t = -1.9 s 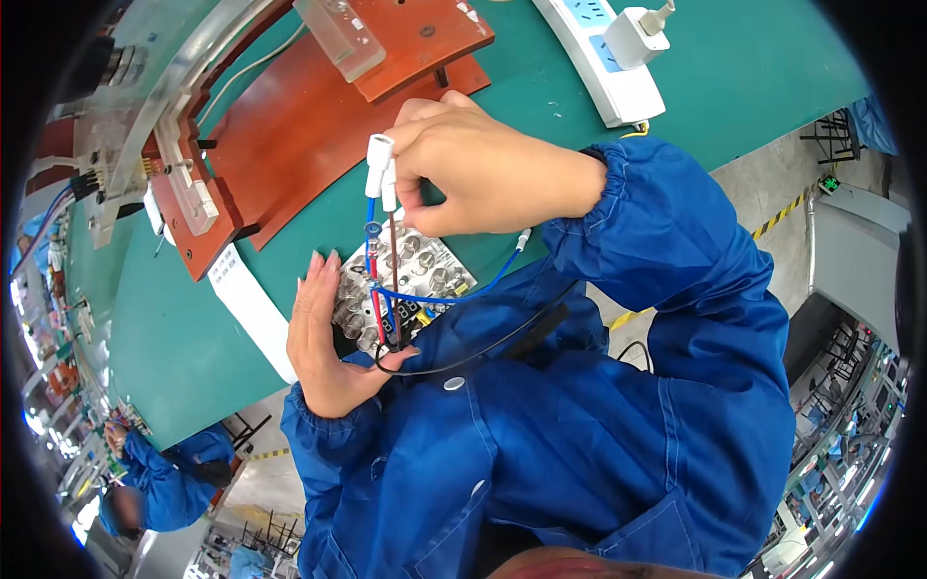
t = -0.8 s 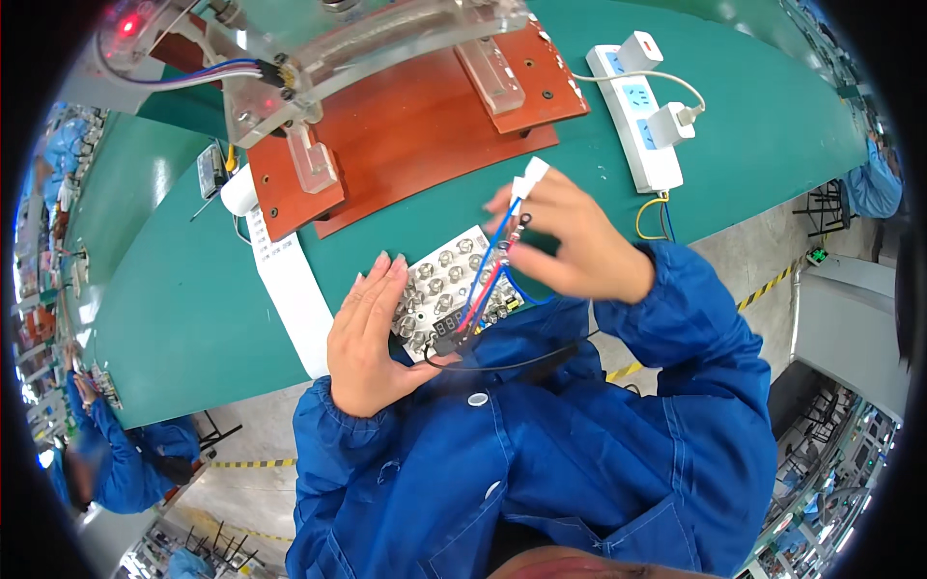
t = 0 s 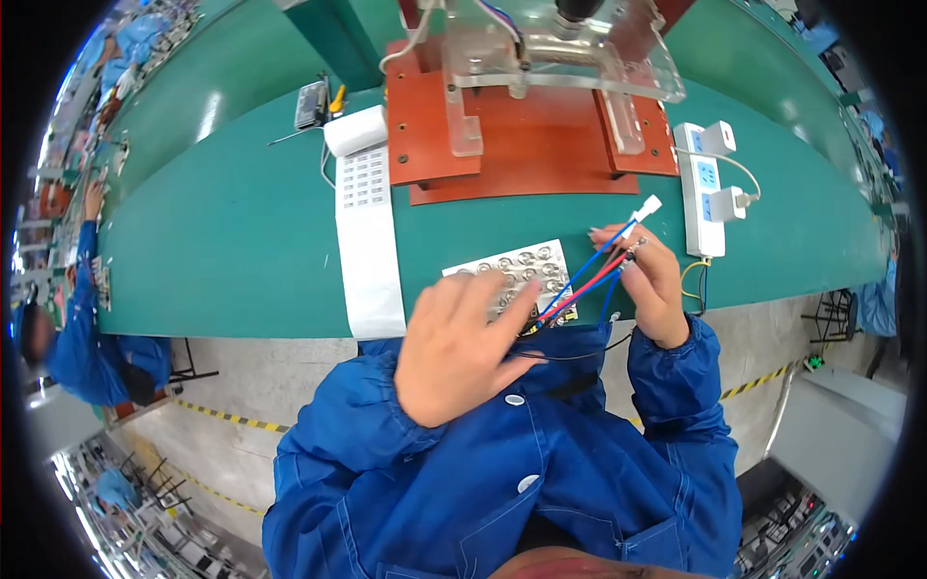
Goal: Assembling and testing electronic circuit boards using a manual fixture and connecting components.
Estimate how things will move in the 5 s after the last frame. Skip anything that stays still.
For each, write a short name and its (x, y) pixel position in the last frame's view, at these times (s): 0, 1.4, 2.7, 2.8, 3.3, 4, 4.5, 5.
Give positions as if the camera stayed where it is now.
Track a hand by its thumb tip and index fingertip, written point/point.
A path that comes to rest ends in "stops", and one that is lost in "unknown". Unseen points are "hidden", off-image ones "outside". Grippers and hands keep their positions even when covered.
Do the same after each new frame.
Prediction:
circuit board with colored wires: (519, 287) (201, 84) stops
left hand: (521, 352)/(529, 278) (259, 97)/(255, 82) (318, 120)/(304, 101) (307, 118)/(296, 102) (298, 117)/(294, 102) (302, 137)/(304, 98) (305, 144)/(303, 109) (299, 155)/(294, 134)
right hand: (617, 278)/(597, 246) (505, 410)/(501, 402) (439, 369)/(452, 362) (439, 372)/(452, 366) (446, 383)/(458, 370) (445, 368)/(455, 367) (454, 380)/(462, 365) (452, 380)/(458, 364)

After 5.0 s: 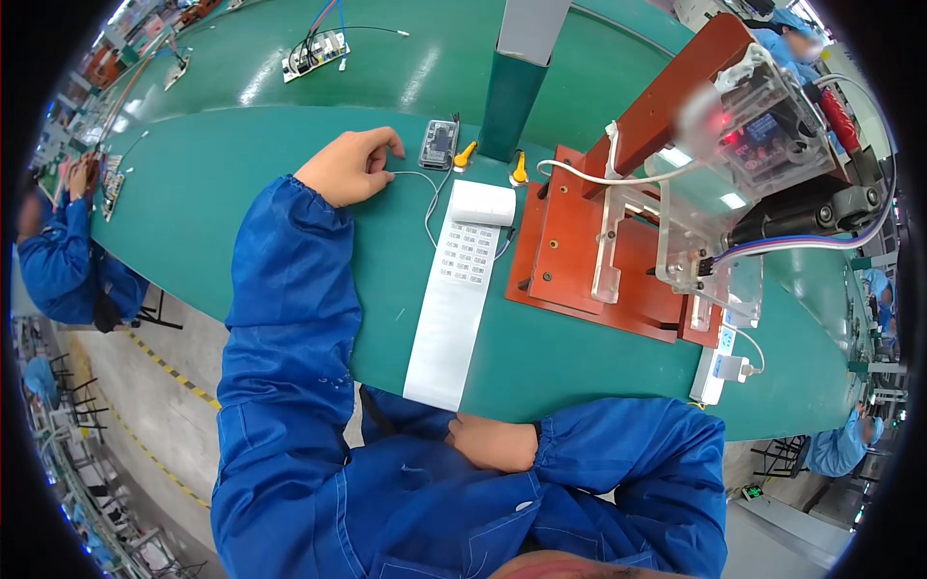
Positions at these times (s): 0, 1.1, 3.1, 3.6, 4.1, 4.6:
thin gray cable: (411, 172) hidden hidden (433, 186) (441, 204) (434, 190)
left hand: (394, 183)/(395, 158) (371, 170)/(355, 163) (404, 179)/(392, 172) (417, 191)/(405, 179) (415, 203)/(382, 190) (397, 196)/(390, 191)
right hand: (455, 445)/(462, 431) (473, 456)/(465, 444) (442, 439)/(446, 431) (449, 429)/(452, 420) stops

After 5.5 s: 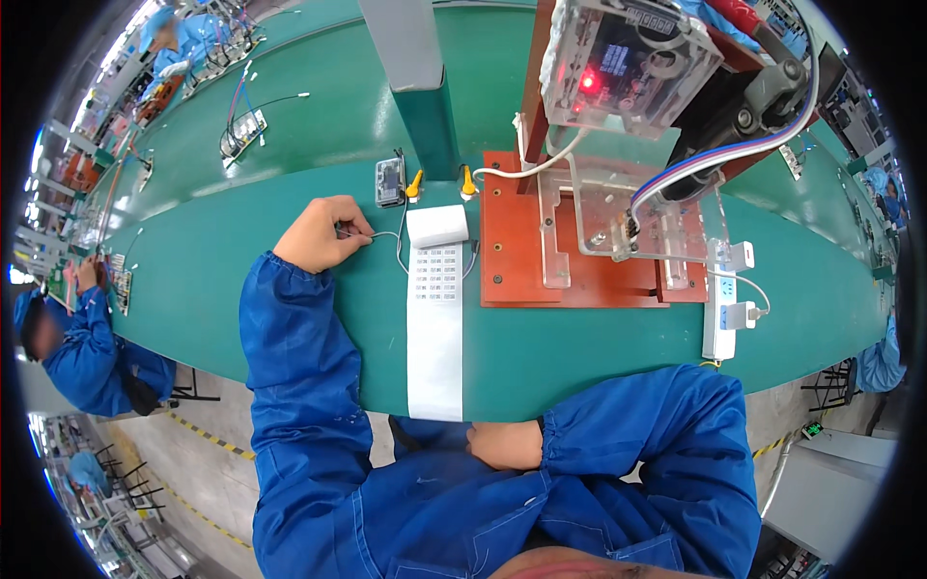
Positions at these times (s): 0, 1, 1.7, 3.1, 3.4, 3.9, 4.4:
thin gray cable: (384, 233) (391, 230) (398, 233) (386, 231) (390, 233) (397, 231) (402, 248)
left hand: (363, 241)/(365, 236) (366, 231)/(367, 230) (377, 233)/(368, 231) (348, 239)/(361, 232) (359, 232)/(362, 232) (376, 222)/(360, 205) (377, 229)/(397, 169)

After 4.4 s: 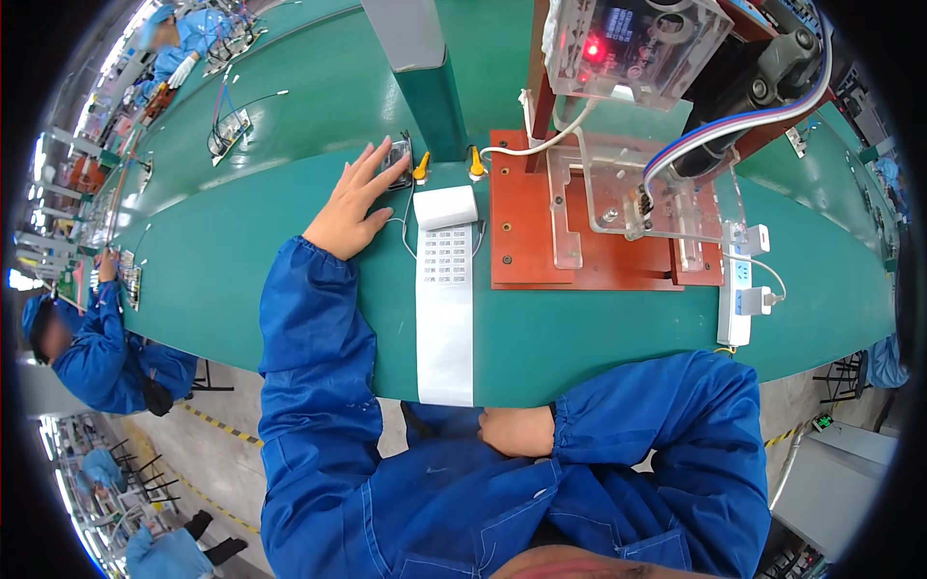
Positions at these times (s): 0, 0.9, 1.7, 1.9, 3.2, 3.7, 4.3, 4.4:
small clear-cased electronic module: (395, 164) (392, 193) (390, 194) (392, 194) (397, 190) (383, 187) stops
left hand: (383, 215)/(401, 154) (382, 219)/(402, 179) (386, 205)/(389, 170) (389, 204)/(391, 170) (390, 199)/(390, 160) (384, 203)/(386, 161) (380, 214)/(379, 161) (380, 214)/(377, 160)
right hand: (496, 433)/(493, 428) (495, 433)/(494, 426) (495, 432)/(493, 426) (494, 432)/(492, 426) (485, 432)/(488, 423) (478, 437)/(482, 426) (427, 352)/(426, 351) (422, 351)/(420, 350)

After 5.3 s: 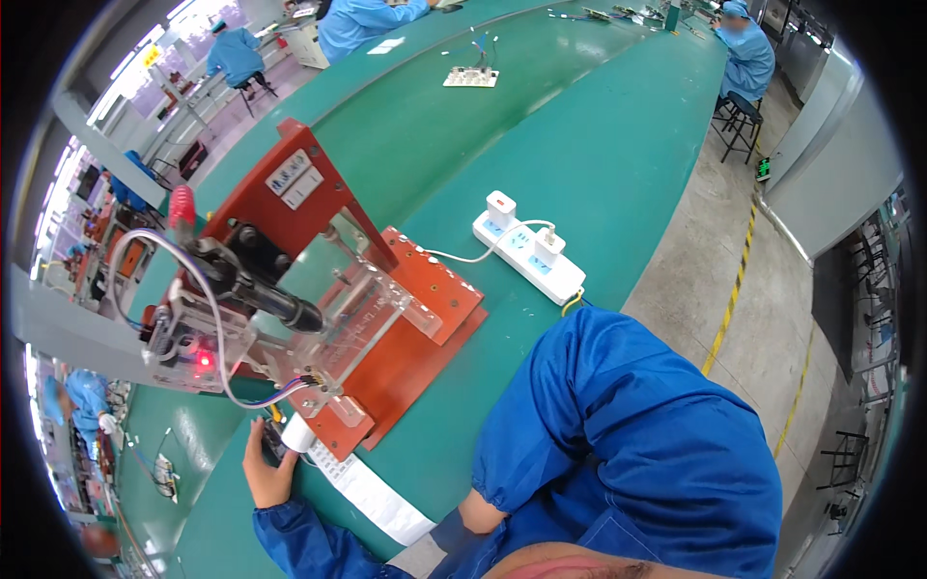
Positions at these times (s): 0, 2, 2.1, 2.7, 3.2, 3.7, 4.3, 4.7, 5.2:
circuit board with colored wires: (471, 77) (433, 118) (427, 141) (459, 121) (514, 532) (446, 465) (373, 351) (351, 336) (359, 340)
red-handled press lever: (183, 207) (183, 207) (183, 207) (183, 207) (183, 207) (183, 207) (183, 207) (160, 190) hidden
left hand: (295, 453)/(261, 421) (366, 569)/(347, 559) (372, 561)/(356, 552) (362, 541)/(353, 530) (424, 478)/(459, 449) (432, 485)/(359, 433) (296, 437)/(231, 404) (127, 168)/(104, 161) (165, 158)/(156, 142)
right hand: (428, 499)/(428, 496) (437, 131)/(433, 121) (431, 143)/(419, 128) (505, 121)/(505, 103) (486, 378)/(484, 376) (479, 461)/(430, 442) (376, 350)/(357, 368) (355, 354)/(339, 353) (358, 357)/(344, 349)

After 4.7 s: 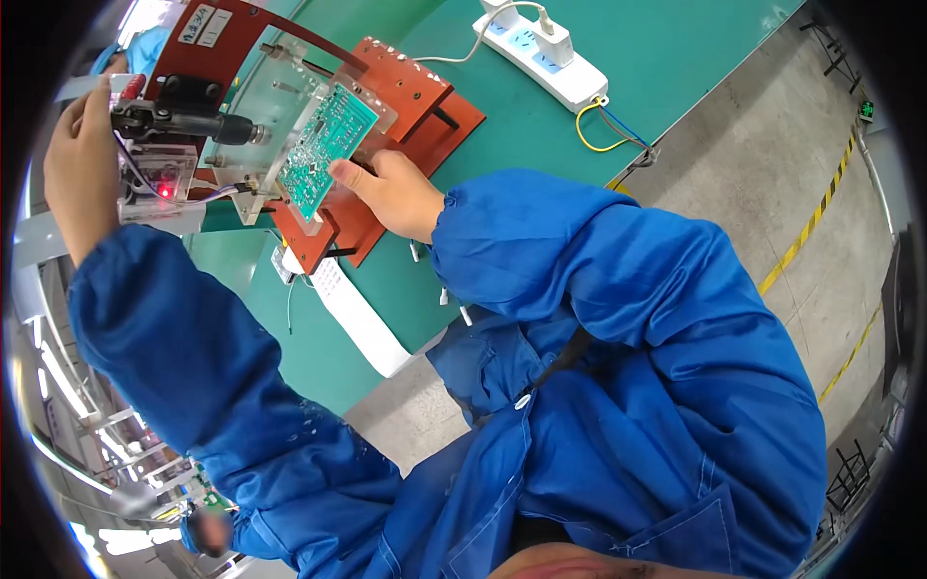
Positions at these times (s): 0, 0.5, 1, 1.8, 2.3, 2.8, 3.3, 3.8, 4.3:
red-handled press lever: (130, 90) hidden hidden (185, 129) (185, 129) (185, 129) (185, 129) (190, 141) hidden
white label strip roll: (352, 311) (352, 311) (352, 311) (334, 304) (347, 304) (356, 297) (347, 298) stops
left hand: (97, 95)/(85, 102) (129, 68)/(127, 61) (149, 93)/(133, 72) (323, 309)/(314, 303) (347, 296)/(320, 276) (354, 296)/(322, 274) (354, 351)/(347, 344) stops
right hand: (334, 168)/(329, 171) (336, 170)/(334, 166) (341, 153)/(358, 175) (393, 353)/(370, 333) (356, 308)/(343, 303) (347, 288)/(337, 287) (200, 172)/(134, 164) (202, 170)/(148, 141) unknown

